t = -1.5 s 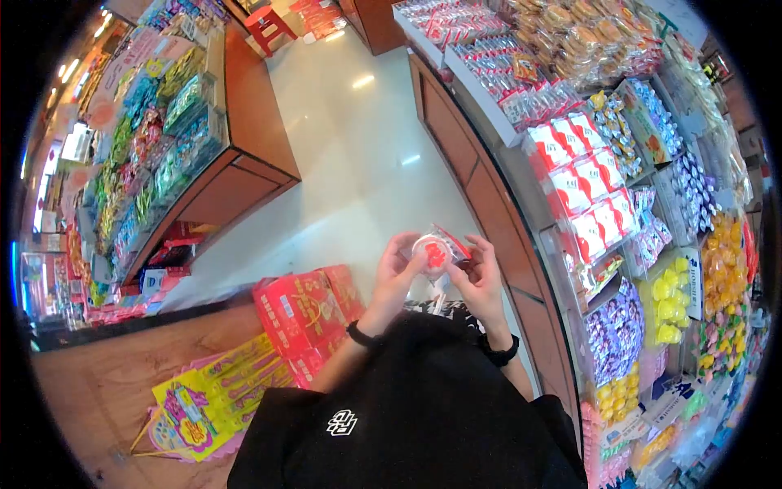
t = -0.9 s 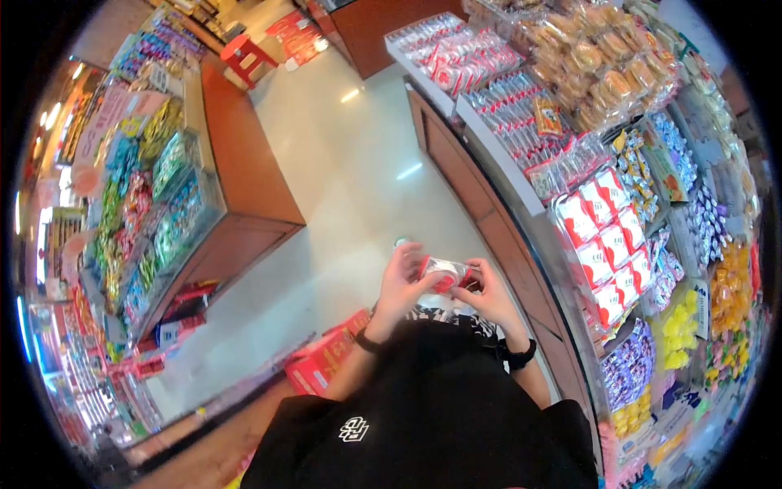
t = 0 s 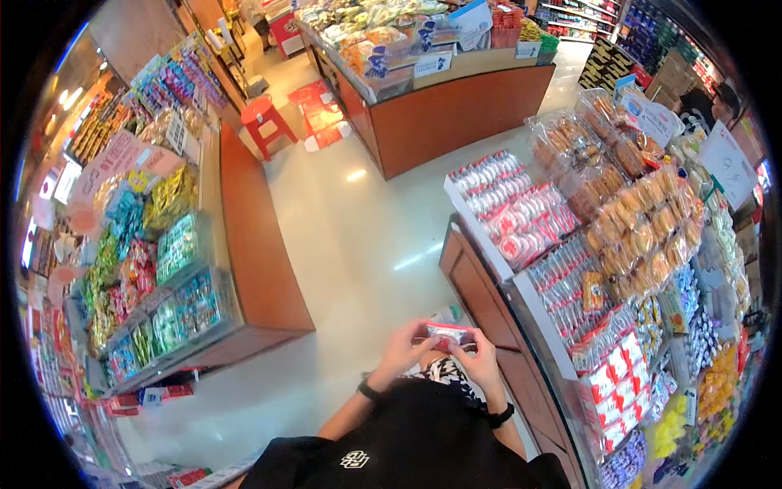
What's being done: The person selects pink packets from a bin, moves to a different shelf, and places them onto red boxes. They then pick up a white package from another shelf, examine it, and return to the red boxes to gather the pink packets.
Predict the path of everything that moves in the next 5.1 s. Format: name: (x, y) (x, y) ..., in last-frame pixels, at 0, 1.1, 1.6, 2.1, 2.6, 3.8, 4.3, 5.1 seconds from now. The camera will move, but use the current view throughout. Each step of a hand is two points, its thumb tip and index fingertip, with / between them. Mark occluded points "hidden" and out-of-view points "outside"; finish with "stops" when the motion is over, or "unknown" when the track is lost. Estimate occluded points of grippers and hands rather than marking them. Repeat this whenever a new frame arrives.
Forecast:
red and white wrapped snack packet: (447, 335) (500, 220) (504, 216) (507, 219) (501, 224) hidden hidden hidden
left hand: (436, 335)/(434, 322) (492, 217)/(494, 208) (497, 209)/(497, 207) (502, 215)/(503, 213) (495, 226)/(496, 220) (502, 455)/(504, 450) outside outside
right hand: (451, 342)/(457, 331) (506, 233)/(516, 224) (505, 229)/(518, 216) (501, 240)/(519, 230) (472, 298)/(486, 304) (456, 468)/(456, 469) outside outside

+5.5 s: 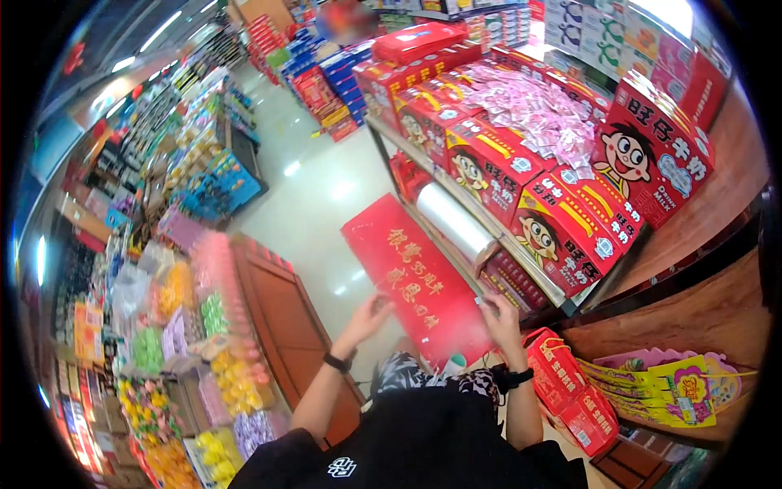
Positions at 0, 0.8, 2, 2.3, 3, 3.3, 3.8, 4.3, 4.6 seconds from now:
left hand: (394, 302)/(392, 294) (528, 149)/(525, 127) (524, 124)/(521, 122) (524, 128)/(519, 121) (523, 133)/(526, 123) (524, 133)/(526, 121) (522, 130)/(522, 123) (520, 128)/(518, 125) (531, 134)/(524, 124)
right hand: (485, 301)/(486, 293) (561, 149)/(593, 152) (527, 134)/(533, 133) (522, 135)/(535, 130) (530, 139)/(537, 133) (527, 141)/(536, 135) (523, 136)/(531, 131) (533, 142)/(555, 147) (540, 142)/(560, 146)

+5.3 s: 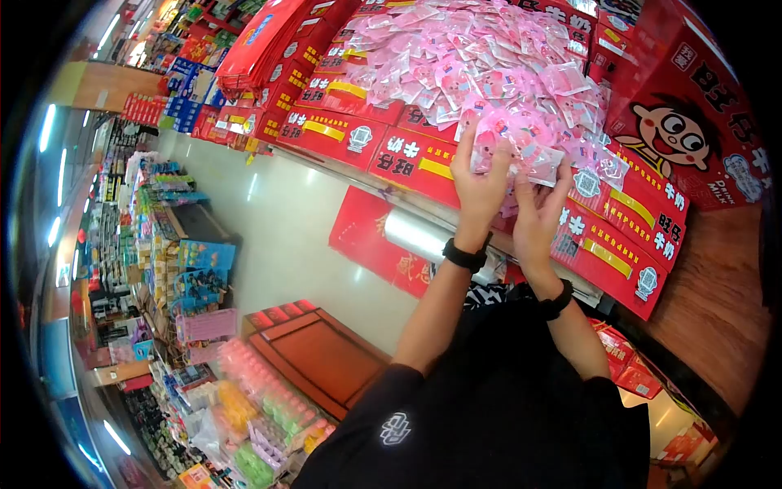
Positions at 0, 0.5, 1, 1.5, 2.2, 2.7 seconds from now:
bunch of small pink packets: (516, 147) (531, 143) (536, 148) (526, 160) (531, 176) (546, 168)
left hand: (500, 140)/(481, 122) (522, 147)/(506, 129) (536, 161)/(531, 152) (534, 171)/(522, 143) (501, 159)/(531, 157) (531, 162)/(528, 136)
right hand: (523, 172)/(555, 150) (537, 172)/(564, 147) (551, 175)/(578, 142) (560, 189)/(569, 151) (554, 190)/(566, 159) (549, 193)/(569, 156)

